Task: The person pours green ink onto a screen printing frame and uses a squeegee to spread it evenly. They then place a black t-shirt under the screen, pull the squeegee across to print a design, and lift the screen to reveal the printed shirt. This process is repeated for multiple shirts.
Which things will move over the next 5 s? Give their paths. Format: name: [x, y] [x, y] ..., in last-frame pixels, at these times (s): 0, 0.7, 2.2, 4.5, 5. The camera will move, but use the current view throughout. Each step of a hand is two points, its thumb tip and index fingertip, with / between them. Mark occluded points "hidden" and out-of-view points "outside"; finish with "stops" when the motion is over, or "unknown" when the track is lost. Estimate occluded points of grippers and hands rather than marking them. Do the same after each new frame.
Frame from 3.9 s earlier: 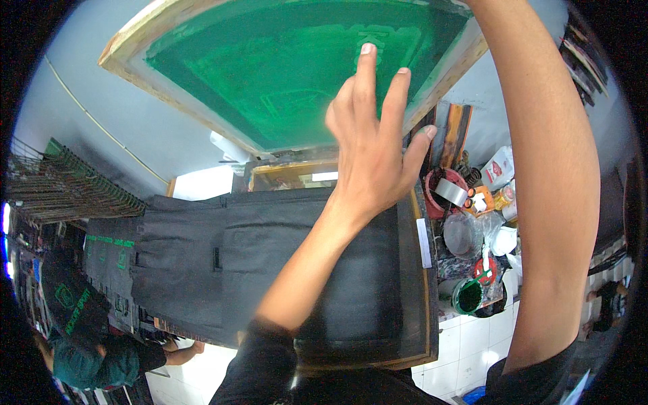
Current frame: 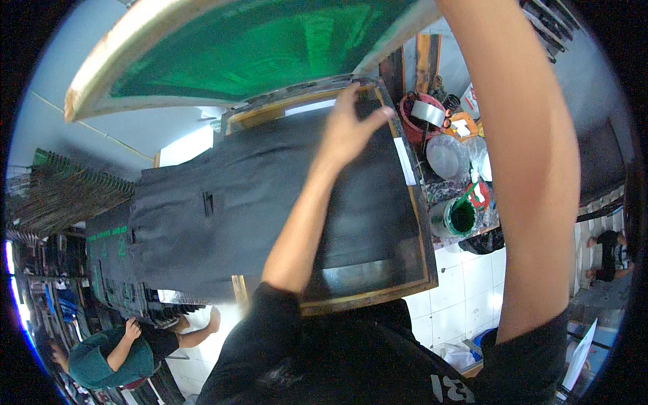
metal squeegee: hidden [319, 250] [308, 172] hidden hidden
black fabric bag: [299, 192] [115, 252] stops
left hand: [399, 120]/[365, 88] [325, 285]/[330, 296] [283, 180]/[279, 173] [391, 157]/[364, 115] [405, 152]/[366, 108]

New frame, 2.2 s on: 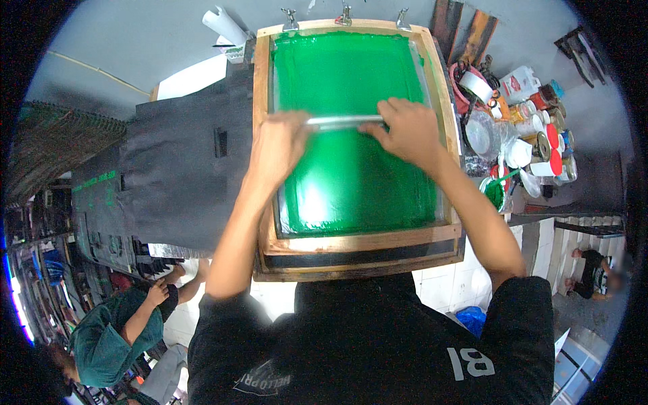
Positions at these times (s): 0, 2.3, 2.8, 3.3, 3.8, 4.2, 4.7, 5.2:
wooden screen printing frame with green mesh: [352, 137] hidden hidden outside [359, 129] stops
metal squeegee: [346, 122] hidden hidden hidden [366, 209] [360, 228] [352, 55] [352, 36]
black fabric bag: hidden [322, 146] [325, 141] [335, 136] [235, 147] stops
left hand: [315, 127]/[309, 118] [427, 118]/[402, 69] [440, 117]/[404, 62] [454, 81]/[419, 43] [351, 246]/[352, 254] [353, 247]/[352, 261] [343, 255]/[351, 258] [326, 121]/[324, 110]

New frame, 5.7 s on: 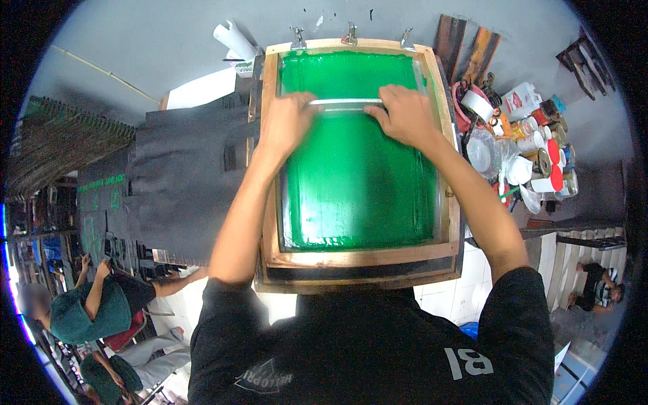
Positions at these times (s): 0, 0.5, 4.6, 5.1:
wooden screen printing frame with green mesh: [356, 152] [356, 152] hidden outside
metal squeegee: [349, 103] [350, 234] hidden hidden
black fabric bag: hidden hidden [326, 157] [342, 155]
left hand: [321, 108]/[312, 100] [315, 242]/[316, 232] [440, 133]/[405, 79] [446, 91]/[415, 55]
right hand: [367, 109]/[386, 101] [380, 235]/[394, 228] unknown

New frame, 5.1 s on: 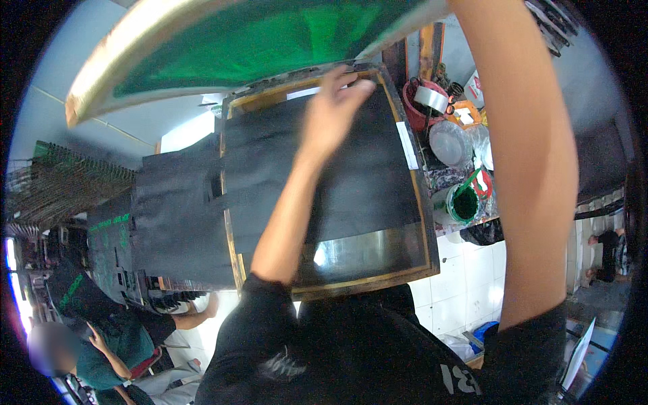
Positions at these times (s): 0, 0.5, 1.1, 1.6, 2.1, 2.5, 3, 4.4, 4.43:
wooden screen printing frame with green mesh: [258, 40] [318, 164] [315, 164] stops
metal squeegee: hidden [320, 236] [324, 247] [327, 250] [325, 249] [324, 250] [324, 251] [370, 103] [366, 103]
black fabric bag: [314, 174] [218, 188] stops
left hand: [369, 92]/[342, 68] [306, 273]/[317, 269] [314, 188]/[321, 147] [332, 181]/[349, 150] [333, 182]/[349, 154] [332, 178]/[346, 145] [333, 181]/[347, 146] [244, 236]/[235, 222] [244, 236]/[235, 222]
right hand: outside [346, 237]/[358, 229] [344, 250]/[353, 244] [345, 253]/[354, 246] [344, 251]/[353, 246] [345, 251]/[354, 245] [346, 252]/[354, 246] [362, 100]/[382, 101] [359, 101]/[379, 102]

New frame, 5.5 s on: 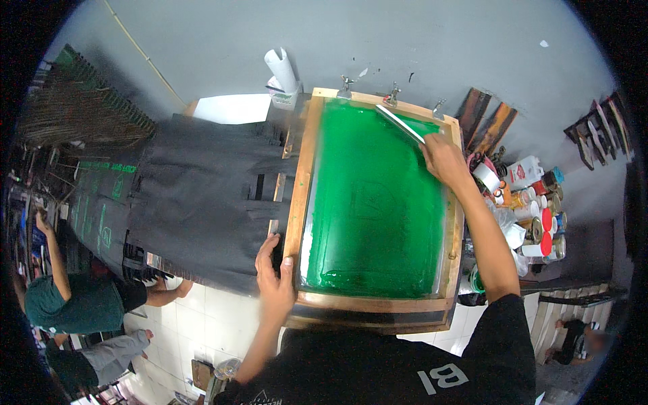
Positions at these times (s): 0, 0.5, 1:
metal squeegee: [409, 132] [402, 133] [390, 116]
right hand: [423, 147]/[429, 144] [414, 151]/[419, 148] [398, 125]/[402, 121]

